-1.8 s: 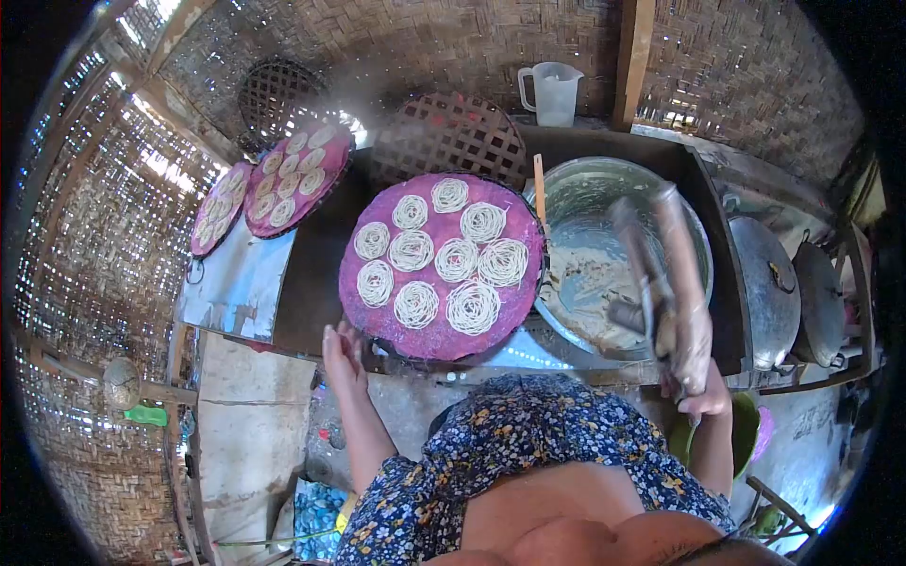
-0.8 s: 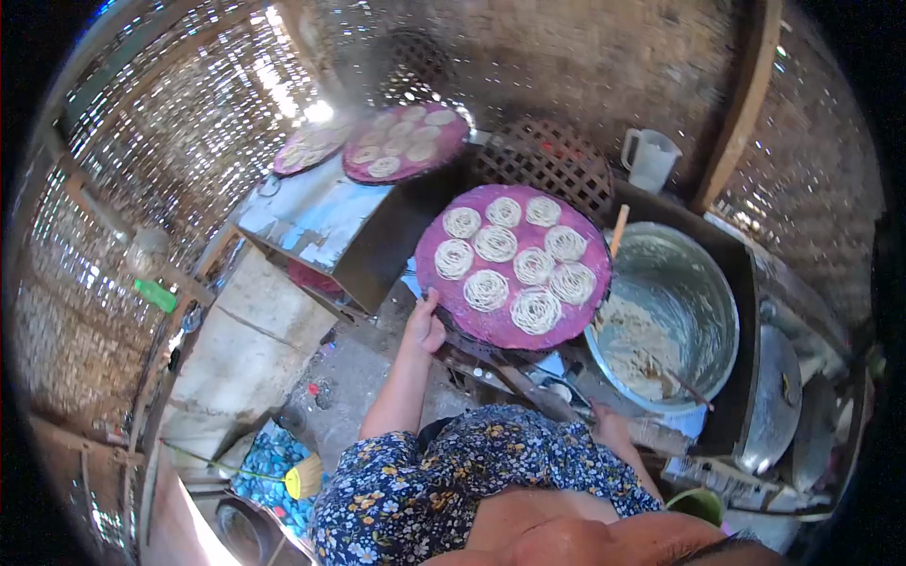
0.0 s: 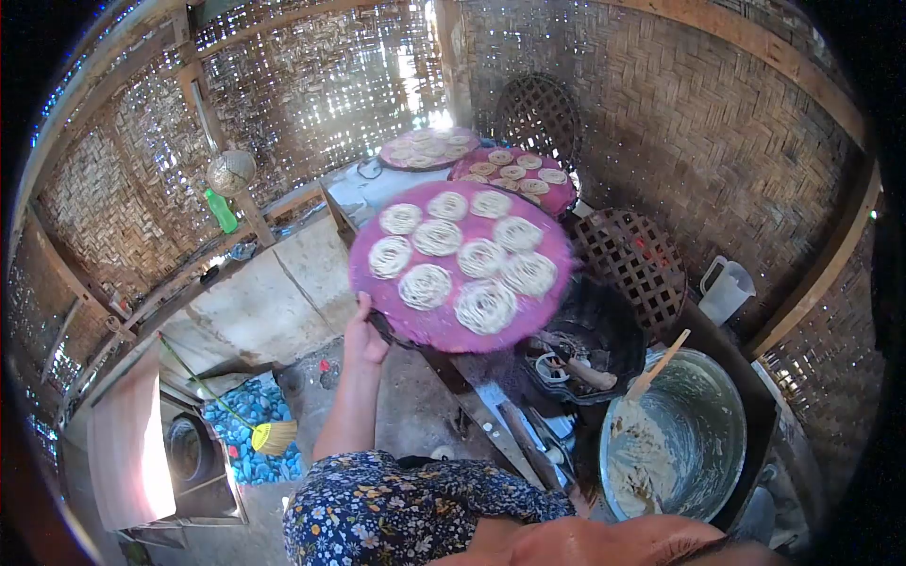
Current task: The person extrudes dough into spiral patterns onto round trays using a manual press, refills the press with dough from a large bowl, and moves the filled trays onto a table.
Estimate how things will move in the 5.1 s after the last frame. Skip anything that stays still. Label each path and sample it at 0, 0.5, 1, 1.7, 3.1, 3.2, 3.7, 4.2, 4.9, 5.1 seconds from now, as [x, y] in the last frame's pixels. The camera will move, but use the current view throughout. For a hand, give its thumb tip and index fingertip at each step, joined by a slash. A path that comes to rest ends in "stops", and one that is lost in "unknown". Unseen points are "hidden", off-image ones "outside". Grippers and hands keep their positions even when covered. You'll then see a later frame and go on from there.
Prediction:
round pink tray with dough spirals: [460, 265] [377, 223] [382, 213] stops
round woven bamboo lattice tray: [627, 266] [627, 266] [627, 266] [628, 275] [716, 287] [687, 310] [638, 352] [602, 352] [565, 345] [561, 343]
round pink cloth liner: hidden hidden hidden hidden hidden hidden hidden [390, 285] [370, 252] [350, 253]
left hand: [363, 291]/[378, 281] [321, 248]/[331, 243] [319, 226]/[335, 223] [307, 266]/[323, 272] [336, 270]/[349, 271] [341, 269]/[353, 269] [339, 259]/[347, 260] [359, 274]/[363, 273] [386, 249]/[396, 250] [351, 254]/[362, 261]
right hand: [564, 479]/[576, 462] [550, 446]/[564, 433] [567, 435]/[580, 427] [674, 277]/[695, 283] [746, 381]/[745, 373] [713, 407]/[712, 396] [628, 443]/[631, 435] [508, 365]/[512, 364] [447, 381]/[452, 372] [435, 375]/[437, 365]

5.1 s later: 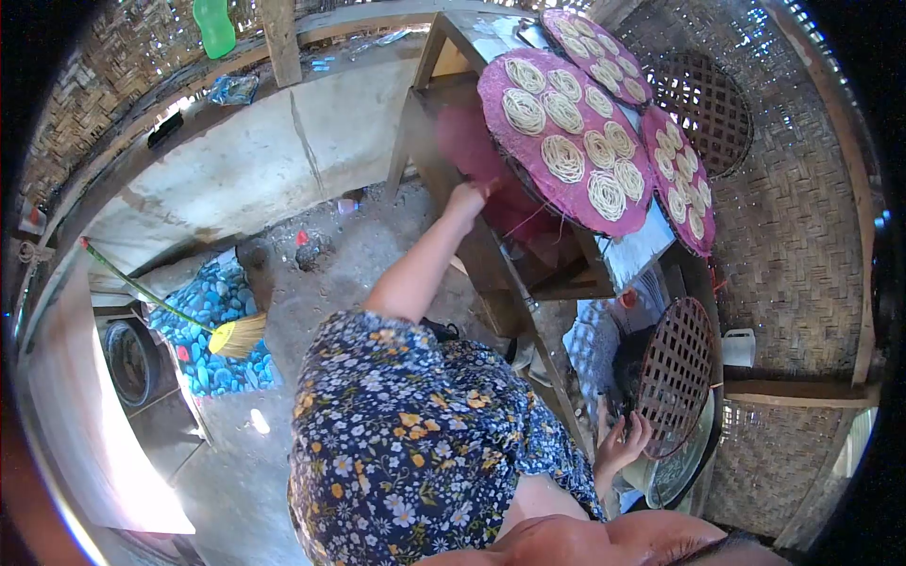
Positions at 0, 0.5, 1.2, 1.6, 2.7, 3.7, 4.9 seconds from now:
round pink cloth liner: [478, 163] [486, 224] [669, 358] [681, 378] [679, 388] stops
dough press wooden plunger half: [600, 442] [600, 442] [600, 442] [600, 442] [600, 442] [601, 463] [712, 424]
dough press half with metal cylinder: hidden hidden hidden hidden hidden [607, 456] [693, 418]
left hand: [499, 177]/[498, 185] [491, 275]/[502, 272] [574, 329]/[586, 316] [622, 355]/[627, 347] [649, 398]/[652, 392] [655, 372]/[652, 329] [755, 329]/[761, 349]
right hand: [626, 421]/[635, 415] [551, 365]/[568, 335] [731, 396]/[727, 388] [702, 434]/[699, 432] [681, 440]/[695, 438] [593, 490]/[618, 481] [710, 460]/[681, 464]

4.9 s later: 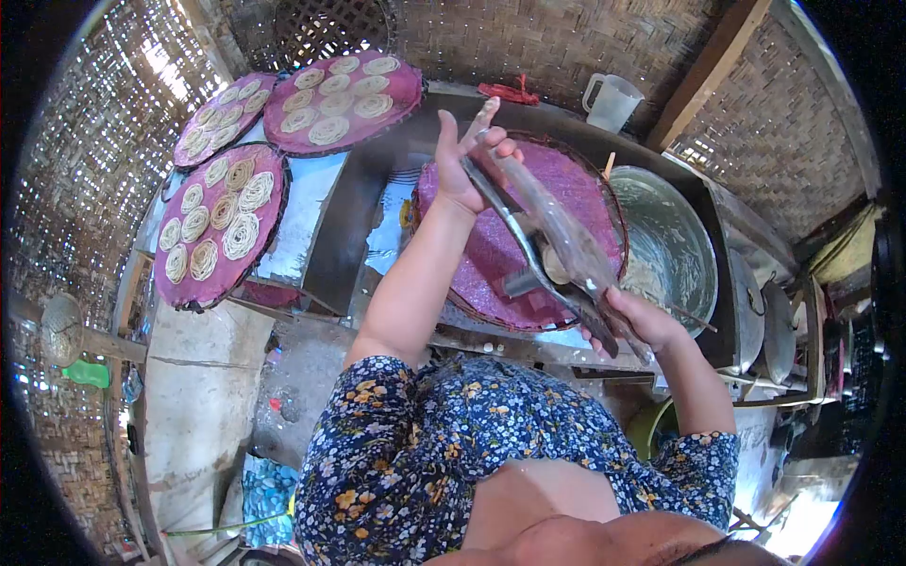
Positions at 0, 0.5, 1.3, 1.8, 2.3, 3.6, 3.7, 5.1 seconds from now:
dough press wooden plunger half: [566, 241] [576, 228] [578, 262] [594, 260] [628, 225] [480, 188] [484, 201] [536, 206]
dough press half with metal cylinder: [535, 262] [546, 247] [534, 258] [541, 252] [586, 225] [456, 212] [455, 220] [495, 207]
left hand: [436, 111]/[495, 102] [409, 100]/[466, 80] [383, 108]/[463, 80] [549, 235]/[556, 249] [539, 259]/[541, 263] [293, 110]/[347, 80] [291, 112]/[349, 77] [509, 203]/[511, 209]
right hand: [614, 284]/[587, 322] [629, 293]/[616, 303] [631, 336]/[608, 304] [649, 343]/[624, 318] [659, 306]/[636, 291] [559, 233]/[558, 249] [562, 241]/[558, 253] [592, 265]/[589, 263]

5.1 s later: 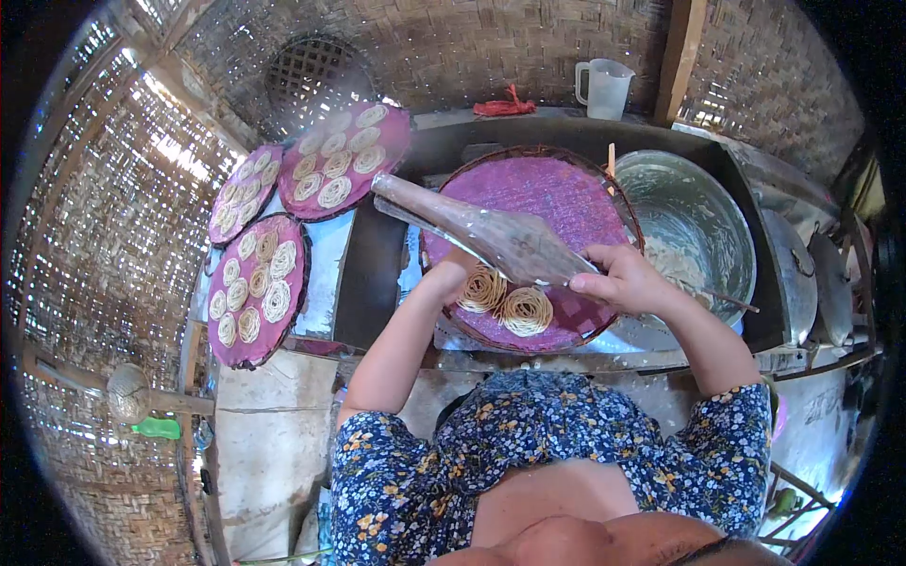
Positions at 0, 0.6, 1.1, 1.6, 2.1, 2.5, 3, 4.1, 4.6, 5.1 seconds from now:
dough press wooden plunger half: [503, 238] [550, 185] [544, 188] [678, 345] [794, 276] [668, 199] [645, 280] [676, 313] [692, 286] [722, 285]
dough press half with metal cylinder: [467, 246] [521, 195] [533, 216] [632, 288] [575, 239] [503, 209] [565, 261] [617, 313] [677, 225] [712, 228]
long flat dough spatula: [719, 296] [719, 296] [719, 296] [719, 296] [719, 296] [719, 296] [733, 268] [701, 297] [771, 224] [785, 200]
left hand: [491, 234]/[502, 236] [478, 281]/[466, 244] [542, 226]/[524, 217] [594, 304]/[587, 290] [592, 233]/[608, 227] [539, 209]/[531, 161] [583, 296]/[560, 235] [651, 326]/[604, 249] [689, 239]/[671, 210] [731, 240]/[714, 203]
right hand: [573, 284]/[579, 278] [610, 243]/[604, 247] [587, 251]/[593, 211] [637, 359]/[645, 333] [867, 308]/[868, 295] [680, 262]/[686, 239] [746, 272]/[746, 272] [710, 301]/[708, 296] [799, 252]/[783, 230] [807, 223]/[800, 207]

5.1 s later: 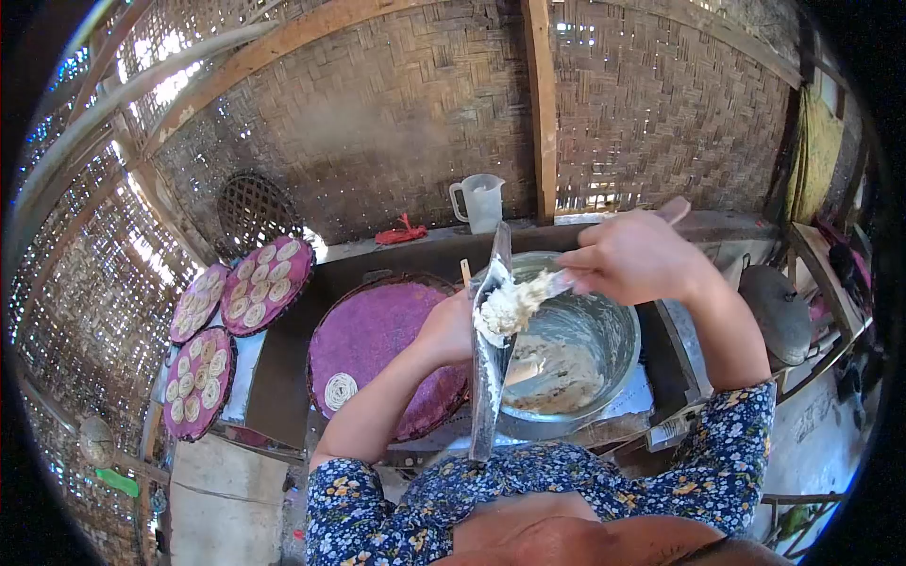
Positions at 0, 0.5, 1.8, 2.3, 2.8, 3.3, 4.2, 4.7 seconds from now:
dough press wooden plunger half: [515, 372] [495, 359] [518, 363] [507, 363] [529, 358] [533, 362] [481, 359] [392, 342]
dough press half with metal cylinder: [493, 323] [464, 300] [494, 305] [475, 284] [505, 294] [508, 288] [443, 281] [263, 338]
long flat dough spatula: [580, 269] [588, 258] [574, 266] [543, 293] [566, 282] [556, 286] [589, 329] [588, 371]
left hand: [511, 329]/[501, 299] [479, 310]/[473, 289] [510, 312]/[496, 294] [482, 270]/[494, 265] [513, 305]/[509, 282] [514, 316]/[511, 287] [471, 311]/[468, 281] [285, 325]/[292, 309]
right hand: [587, 285]/[581, 271] [613, 260]/[622, 247] [549, 295]/[548, 291] [558, 312]/[558, 305] [579, 300]/[592, 289] [562, 295]/[574, 288] [589, 335]/[597, 330] [484, 432]/[480, 425]

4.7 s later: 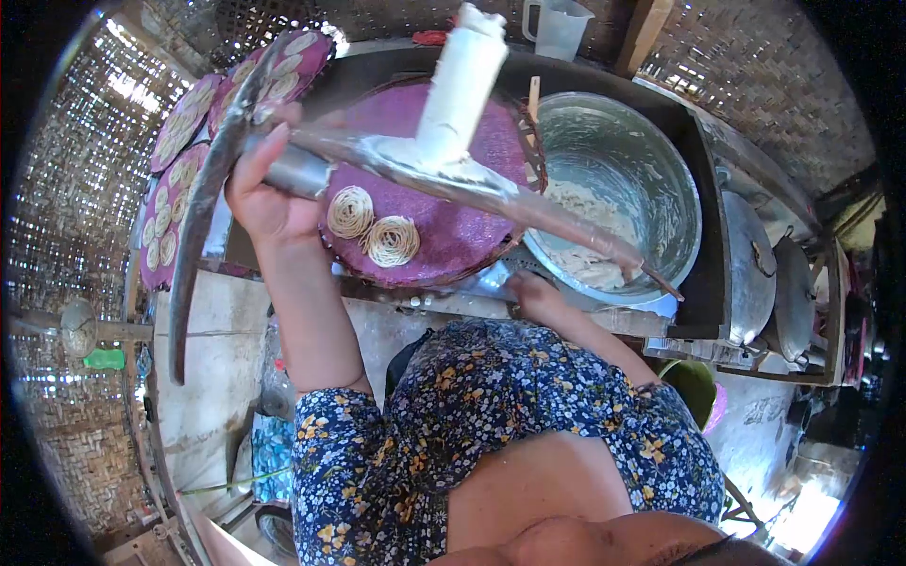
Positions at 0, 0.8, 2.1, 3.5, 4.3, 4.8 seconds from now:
dough press wooden plunger half: [446, 173] [407, 194] [553, 178] [433, 175] [407, 179] [408, 195]
dough press half with metal cylinder: [226, 163] [210, 217] [374, 231] [386, 267] [358, 206] [352, 218]
left hand: [264, 136]/[282, 108] [253, 177]/[255, 150] [409, 252]/[419, 165] [207, 204]/[221, 18] [211, 146]/[246, 139] [195, 169]/[224, 178]
right hand: [511, 299]/[509, 289] [512, 286]/[511, 282] [590, 242]/[515, 160] [624, 301]/[512, 291] [574, 264]/[554, 229] [607, 302]/[574, 229]

